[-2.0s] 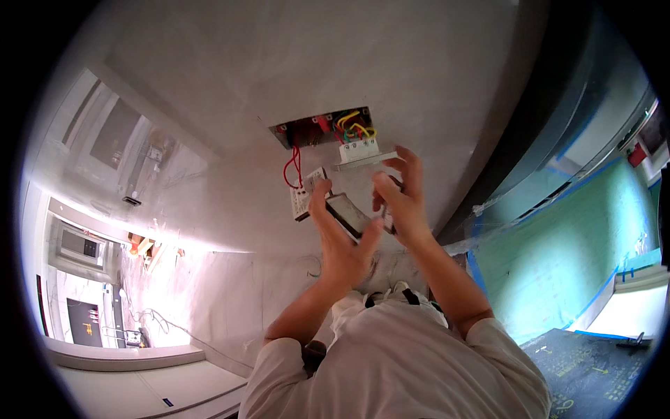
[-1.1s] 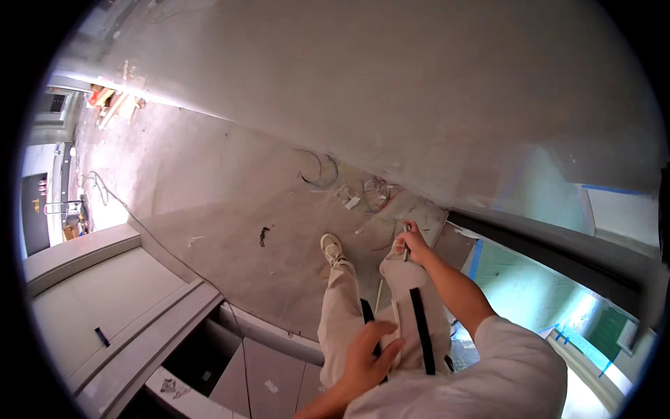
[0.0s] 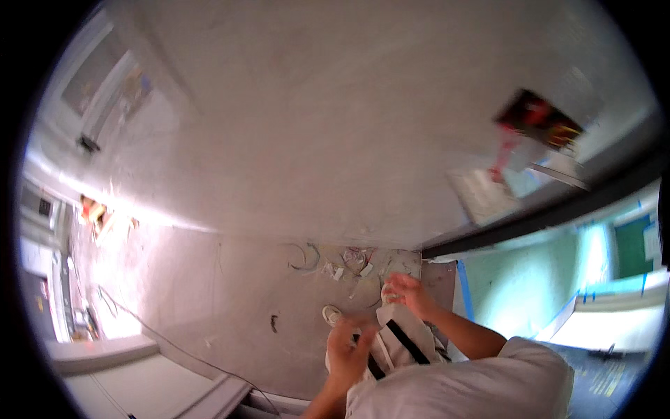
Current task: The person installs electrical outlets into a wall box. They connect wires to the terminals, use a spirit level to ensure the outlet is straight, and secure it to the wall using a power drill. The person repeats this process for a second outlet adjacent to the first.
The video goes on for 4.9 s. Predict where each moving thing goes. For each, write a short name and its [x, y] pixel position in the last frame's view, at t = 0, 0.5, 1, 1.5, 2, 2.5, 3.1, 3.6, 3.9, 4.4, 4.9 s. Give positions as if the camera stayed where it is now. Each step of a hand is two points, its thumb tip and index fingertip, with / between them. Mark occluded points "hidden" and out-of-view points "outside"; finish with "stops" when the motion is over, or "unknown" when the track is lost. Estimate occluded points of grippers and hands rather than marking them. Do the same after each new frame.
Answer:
white switch module with red wires: [484, 195] [472, 186] [449, 194] [434, 195] [431, 196] [433, 213] hidden hidden hidden hidden hidden
gray switch cover plate: hidden [428, 198] [417, 210] [413, 211] [417, 224] [397, 259] [369, 268] [333, 273] hidden hidden hidden
left hand: [371, 330]/[367, 320] [463, 229]/[431, 164] [458, 215]/[433, 170] [457, 208]/[438, 169] [455, 191]/[432, 158] [399, 262]/[379, 236] [352, 343]/[352, 342] [270, 356]/[271, 353] [175, 337]/[173, 333] [81, 285]/[81, 283] [56, 286]/[56, 285]
right hand: [394, 285]/[389, 276] [486, 202]/[463, 164] [471, 219]/[450, 159] [461, 230]/[453, 158] [469, 226]/[458, 169] [423, 259]/[405, 229] [358, 270]/[374, 264] [350, 309]/[356, 293] [283, 291]/[288, 280] [138, 287]/[141, 284] [132, 251]/[134, 250]

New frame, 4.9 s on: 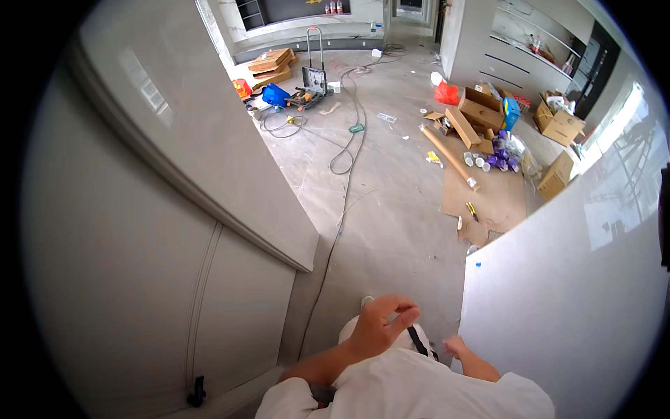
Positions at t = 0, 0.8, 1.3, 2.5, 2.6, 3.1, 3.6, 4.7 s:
silver spirit level: hidden hidden hidden [163, 161] [163, 161] [163, 161] [167, 163] [147, 110]
black and red cordless drill: hidden [290, 86] [243, 64] hidden hidden hidden hidden hidden
left hand: [414, 314]/[416, 310] [321, 56]/[321, 57] [262, 47]/[262, 48] [158, 89]/[159, 90] [154, 94]/[155, 95] [160, 116]/[162, 116] [170, 115]/[172, 112] [160, 96]/[159, 99]
right hand: [442, 341]/[444, 344] [411, 133]/[411, 134] [347, 117]/[348, 118] [194, 102]/[200, 105] [186, 107]/[192, 110] [167, 149]/[169, 150] [168, 166]/[172, 163] [146, 106]/[152, 110]

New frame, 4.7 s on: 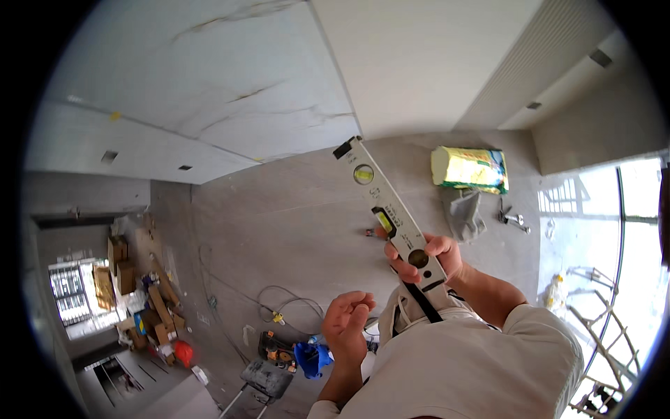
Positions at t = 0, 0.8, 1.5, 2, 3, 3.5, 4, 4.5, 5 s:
silver spirit level: [390, 217] [134, 286] [90, 232] [79, 186] [98, 88] [112, 56] [121, 58] [156, 66] [172, 67]
black and red cordless drill: hidden [146, 325] [91, 257] hidden hidden [115, 81] [124, 64] [158, 39] [167, 40]
left hand: [363, 307]/[363, 293] [132, 290]/[135, 279] [88, 236]/[93, 228] [78, 189]/[78, 186] [95, 87]/[96, 86] [111, 55]/[109, 55] [123, 58]/[122, 58] [157, 64]/[157, 67] [172, 67]/[171, 69]
right hand: [434, 243]/[382, 233] [135, 264]/[141, 268] [132, 222]/[137, 221] [99, 208]/[100, 213] [104, 117]/[104, 119] [116, 79]/[117, 79] [126, 61]/[125, 64] [156, 40]/[157, 41] [165, 40]/[167, 41]

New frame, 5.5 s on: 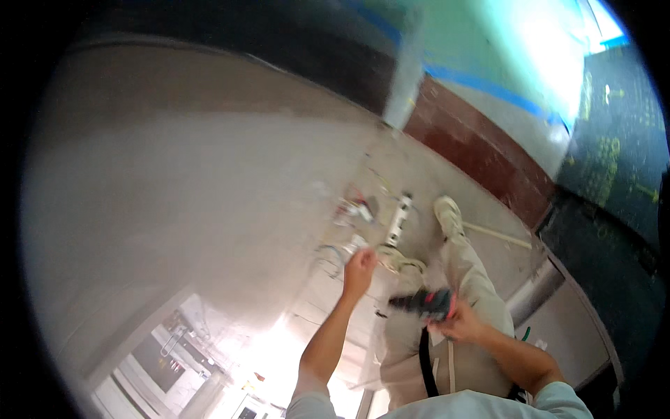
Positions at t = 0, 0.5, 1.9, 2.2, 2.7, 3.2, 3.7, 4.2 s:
black and red cordless drill: [427, 305] outside hidden hidden hidden hidden hidden hidden
right hand: [428, 328]/[430, 321] outside unknown

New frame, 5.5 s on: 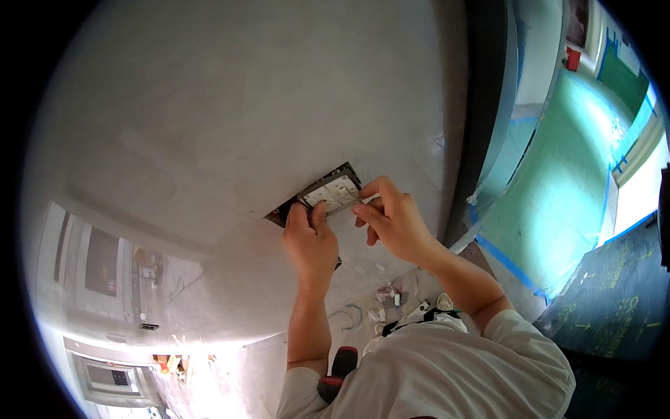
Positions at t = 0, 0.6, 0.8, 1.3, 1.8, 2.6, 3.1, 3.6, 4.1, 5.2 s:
double switch module with yellow wires: [331, 194] [330, 195] [326, 197] [329, 208] [327, 197] [326, 199] [326, 196] [327, 194] [328, 194] [330, 201]
black and red cordless drill: [338, 374] [336, 378] [337, 379] [333, 378] [342, 399] [350, 412] [351, 414] [332, 376] [338, 376] [342, 377]
left hand: [320, 205]/[313, 217] [323, 202]/[319, 219] [315, 199]/[321, 212] [315, 212]/[322, 209] [427, 342]/[453, 302] [431, 341]/[450, 327] [436, 328]/[441, 324] [353, 283]/[354, 266] [312, 220]/[303, 223] [332, 211]/[312, 215]
right hand: [357, 206]/[363, 194] [355, 185]/[354, 173] [353, 180]/[349, 168] [355, 188]/[361, 178] [348, 183]/[354, 172] [347, 181]/[350, 171] [350, 181]/[352, 168] [349, 183]/[353, 169] [349, 187]/[353, 177] [360, 207]/[361, 189]

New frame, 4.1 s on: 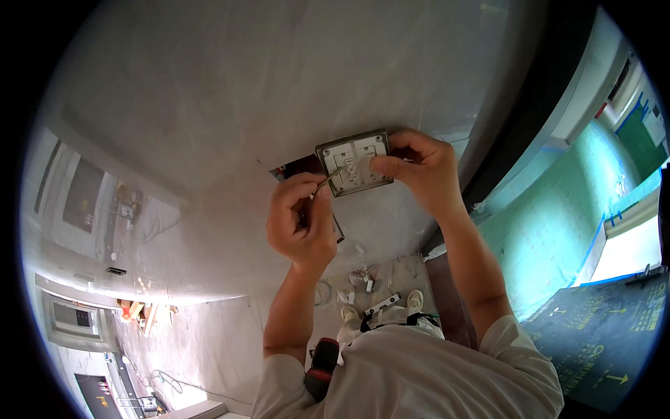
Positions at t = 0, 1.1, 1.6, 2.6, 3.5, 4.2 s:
double switch module with yellow wires: [355, 162] [354, 172] [356, 176] [354, 173] stops
black and red cordless drill: [320, 368] [320, 366] [320, 366] [324, 365] [357, 328] [418, 266]
left hand: [323, 188]/[314, 188] [346, 183]/[322, 182] [352, 191]/[332, 181] [346, 186]/[332, 179] stops
right hand: [373, 162]/[378, 152] [375, 186]/[381, 167] [377, 189]/[381, 170] [380, 179]/[376, 149] [381, 336]/[371, 313] [392, 283]/[399, 263]

